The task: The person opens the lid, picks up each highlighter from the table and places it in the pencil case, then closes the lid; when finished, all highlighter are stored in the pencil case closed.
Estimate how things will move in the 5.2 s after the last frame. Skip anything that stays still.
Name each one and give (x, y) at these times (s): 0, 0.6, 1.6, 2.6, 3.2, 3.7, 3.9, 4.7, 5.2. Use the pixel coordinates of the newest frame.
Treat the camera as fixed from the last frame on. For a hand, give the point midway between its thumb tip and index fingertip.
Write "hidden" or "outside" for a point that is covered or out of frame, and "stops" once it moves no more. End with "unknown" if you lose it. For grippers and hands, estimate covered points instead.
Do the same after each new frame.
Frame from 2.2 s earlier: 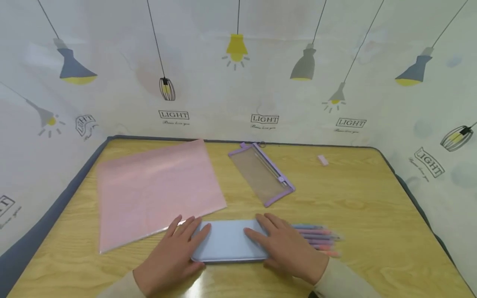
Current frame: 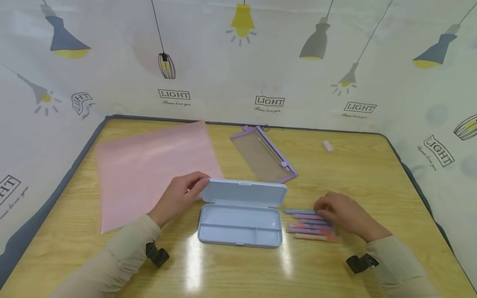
blue highlighter: (306, 212) (307, 210) (248, 223) (242, 225) stops
pink highlighter: (311, 217) (311, 217) (311, 217) (311, 217) (311, 217) (313, 213) (312, 211) (249, 219) (243, 220)
right hand: (313, 209) (314, 207) (262, 218) (284, 211) (319, 210) (317, 211) (317, 209) (258, 215) (254, 218)

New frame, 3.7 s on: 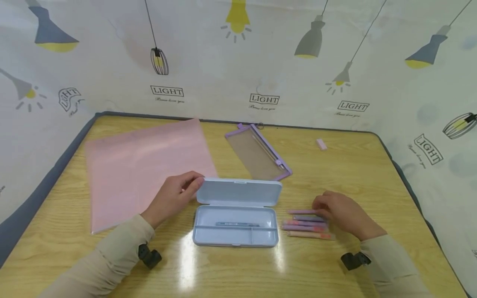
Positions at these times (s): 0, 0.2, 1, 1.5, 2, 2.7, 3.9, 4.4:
pink highlighter: (308, 212) (307, 209) (244, 218) (238, 220) (238, 219) (238, 214) stops
gray-violet highlighter: (312, 219) (312, 219) (312, 219) (312, 219) (312, 219) (312, 219) (307, 217) (255, 220)
right hand: (311, 209) (311, 207) (253, 213) (249, 217) (248, 216) (311, 204) (307, 213) (261, 215)

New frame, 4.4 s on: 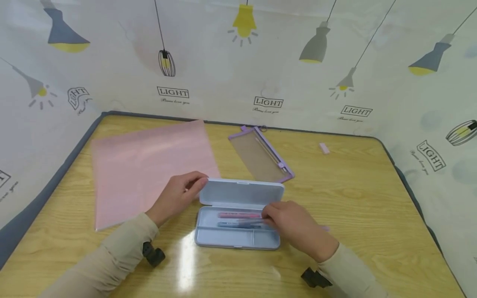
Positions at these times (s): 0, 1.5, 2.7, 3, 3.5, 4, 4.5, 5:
gray-violet highlighter: (257, 221) (244, 222) stops
coral pink highlighter: hidden hidden (307, 224) (306, 222) (256, 215) (245, 216) stops
right hand: (263, 216) (256, 216) (309, 222) (308, 219) (274, 213) (256, 213) stops

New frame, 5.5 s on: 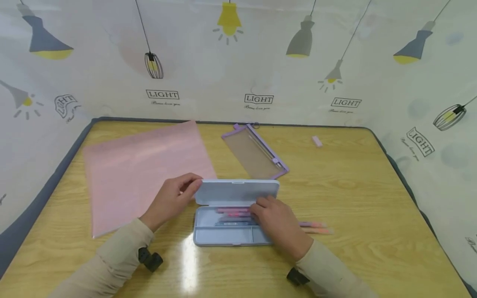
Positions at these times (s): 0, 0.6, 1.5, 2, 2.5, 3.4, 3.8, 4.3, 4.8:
purple and pink highlighter: (306, 224) (306, 224) (302, 222) (290, 220) (246, 227) (223, 237) (220, 240) (221, 235) (221, 235)
right hand: (252, 211) (298, 211) (304, 219) (294, 220) (252, 223) (232, 233) (229, 235) (246, 228) (312, 222)

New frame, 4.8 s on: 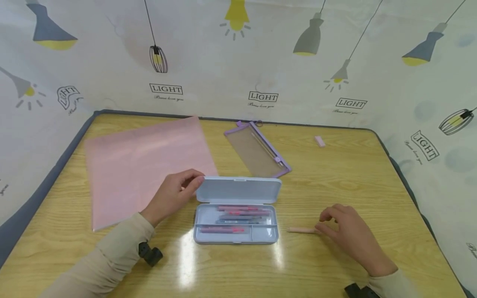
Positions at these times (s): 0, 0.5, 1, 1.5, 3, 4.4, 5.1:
orange highlighter: (309, 230) (311, 231) (311, 232) (288, 229) (221, 231) stops
left hand: (208, 178) (208, 178) (208, 178) (209, 178) (208, 178) (208, 179) (209, 195)
right hand: (313, 222) (318, 227) (318, 228) (301, 227) (234, 226) (270, 173) (268, 196)

